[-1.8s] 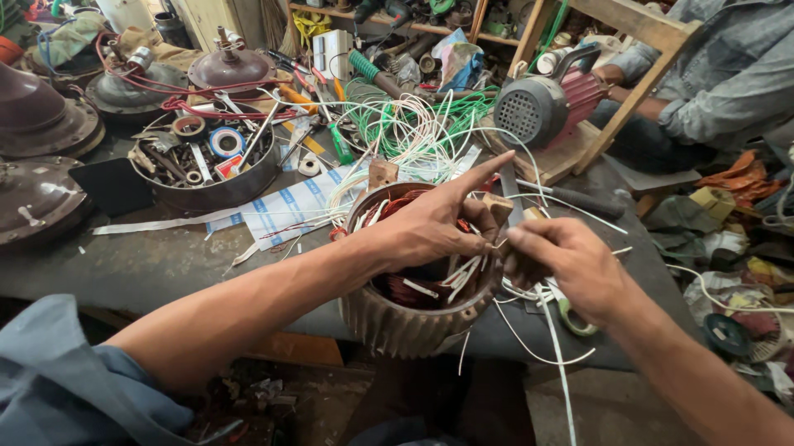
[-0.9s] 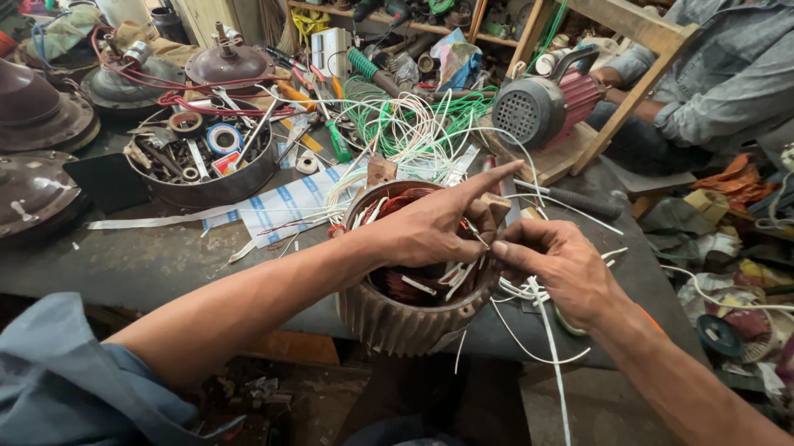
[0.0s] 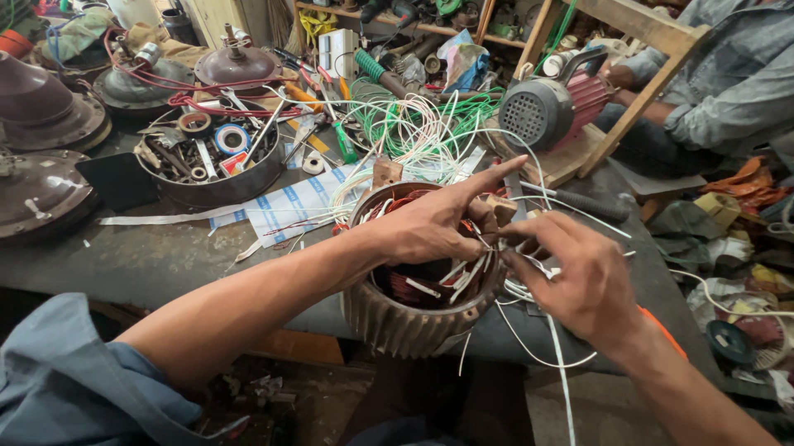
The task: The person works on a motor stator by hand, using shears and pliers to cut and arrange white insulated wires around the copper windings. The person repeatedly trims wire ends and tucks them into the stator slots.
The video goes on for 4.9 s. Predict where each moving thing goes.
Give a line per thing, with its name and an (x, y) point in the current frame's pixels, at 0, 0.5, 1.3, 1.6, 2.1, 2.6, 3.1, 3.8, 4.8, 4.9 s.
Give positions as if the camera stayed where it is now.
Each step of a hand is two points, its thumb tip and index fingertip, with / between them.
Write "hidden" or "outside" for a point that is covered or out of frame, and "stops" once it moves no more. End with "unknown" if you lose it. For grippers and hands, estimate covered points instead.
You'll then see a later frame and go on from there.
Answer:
left hand: (476, 255)/(520, 155) (480, 256)/(521, 156) (481, 255)/(515, 153) (482, 253)/(522, 152) (487, 256)/(523, 152) (493, 253)/(521, 155) (488, 248)/(519, 155) stops
right hand: (507, 255)/(511, 230) (496, 251)/(490, 252) (502, 249)/(497, 250) (532, 247)/(529, 223) (507, 253)/(503, 250) (508, 250)/(502, 258) (519, 259)/(508, 240) (514, 253)/(517, 230) (506, 266)/(505, 242) (502, 259)/(504, 245)

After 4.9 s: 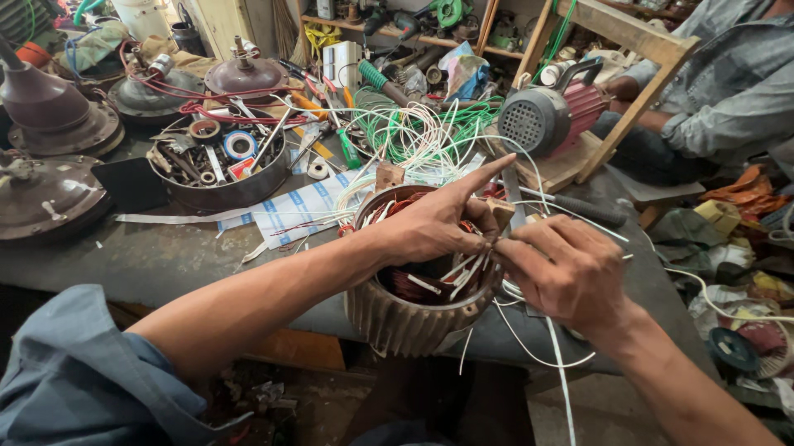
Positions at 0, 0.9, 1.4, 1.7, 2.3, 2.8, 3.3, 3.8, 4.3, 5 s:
orange-handled pliers: (627, 302) (627, 302) (627, 302) (627, 302) (627, 302) (627, 302) (638, 308) (621, 345) (612, 267) (583, 294)
left hand: (486, 250)/(514, 156) (490, 254)/(512, 157) (490, 250)/(511, 156) (488, 249)/(510, 154) (487, 250)/(510, 157) (496, 255)/(518, 161) (499, 256)/(522, 166) (498, 255)/(523, 164) (502, 253)/(532, 162) (495, 252)/(523, 162)
right hand: (503, 259)/(505, 245) (500, 254)/(500, 253) (507, 260)/(507, 244) (502, 249)/(505, 244) (517, 261)/(505, 247) (621, 274)/(627, 260) (653, 352)/(666, 343) (617, 408)/(608, 383) (635, 282)/(627, 274) (630, 351)/(614, 333)

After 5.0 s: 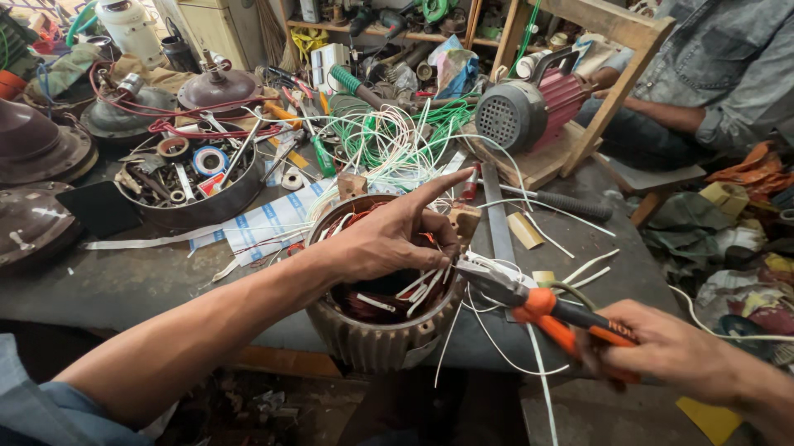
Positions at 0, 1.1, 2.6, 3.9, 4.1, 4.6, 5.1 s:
orange-handled pliers: (542, 306) (542, 295) (538, 305) (570, 282) (587, 310) stops
left hand: (443, 266)/(471, 169) (441, 265)/(469, 173) (442, 267)/(469, 177) (441, 274)/(482, 194) (444, 277)/(485, 197) (444, 273)/(477, 182) (442, 274)/(478, 181)
right hand: (603, 363)/(589, 342) (612, 332)/(591, 301) (597, 363)/(588, 318) (576, 305)/(591, 278) (505, 297)/(513, 266) (463, 277)/(463, 274) (465, 284)/(474, 261)

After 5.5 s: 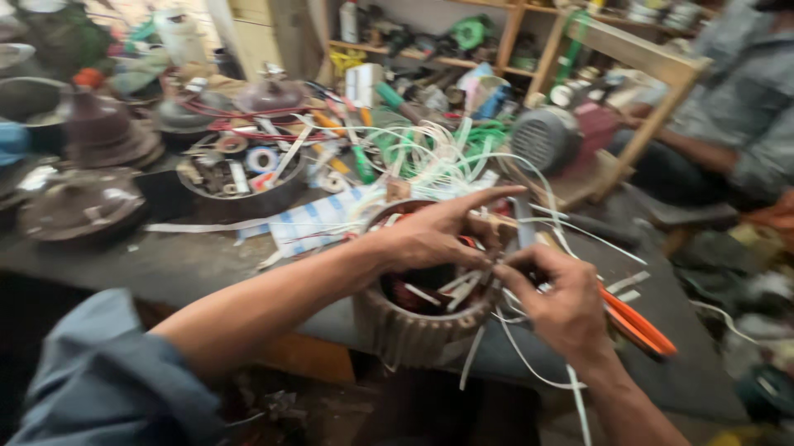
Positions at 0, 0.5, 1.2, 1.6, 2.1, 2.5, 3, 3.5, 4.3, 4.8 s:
left hand: (490, 274)/(527, 188) (482, 267)/(515, 190) (488, 268)/(522, 195) (487, 261)/(521, 196) (455, 291)/(473, 207) (460, 283)/(485, 207) (466, 279)/(485, 208) (462, 284)/(474, 209) (468, 279)/(485, 206) (461, 290)/(468, 212)
right hand: (502, 272)/(508, 268) (507, 280)/(505, 262) (510, 278)/(513, 252) (503, 276)/(508, 248) (510, 286)/(494, 258) (499, 279)/(489, 257) (500, 266)/(486, 246) (497, 260)/(489, 243) (498, 258)/(489, 244) (488, 265)/(482, 251)

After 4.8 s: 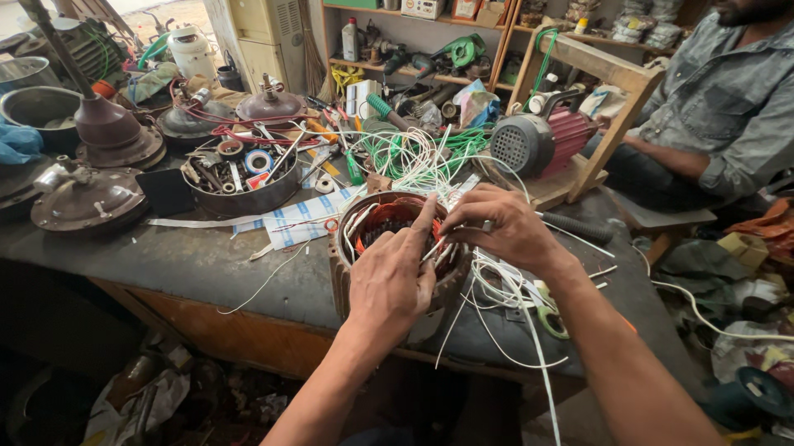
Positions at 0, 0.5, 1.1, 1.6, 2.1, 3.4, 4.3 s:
left hand: (424, 267)/(427, 193) (410, 261)/(405, 185) (407, 262)/(402, 190) (408, 265)/(402, 192) (406, 266)/(398, 190) (407, 266)/(396, 192) (422, 295)/(411, 242)
right hand: (449, 245)/(443, 232) (444, 237)/(436, 228) (443, 234)/(431, 229) (441, 242)/(429, 235) (449, 231)/(445, 211) (434, 249)/(426, 235) (462, 251)/(445, 242)

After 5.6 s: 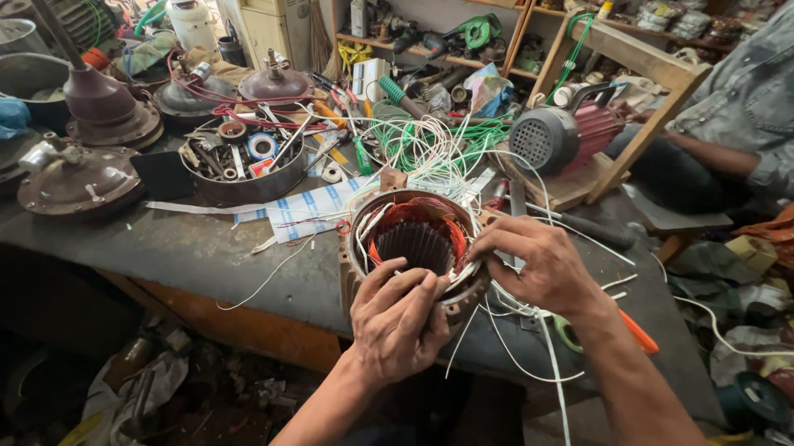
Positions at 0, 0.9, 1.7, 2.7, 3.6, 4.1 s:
left hand: (437, 298)/(432, 272) (429, 294)/(427, 266) (429, 306)/(425, 268) (437, 321)/(362, 269) (345, 270)/(313, 178) (330, 226)/(354, 149)
right hand: (486, 261)/(472, 252) (496, 254)/(491, 234) (486, 267)/(470, 251) (519, 215)/(491, 209) (502, 328)/(504, 277) (449, 391)/(479, 318)

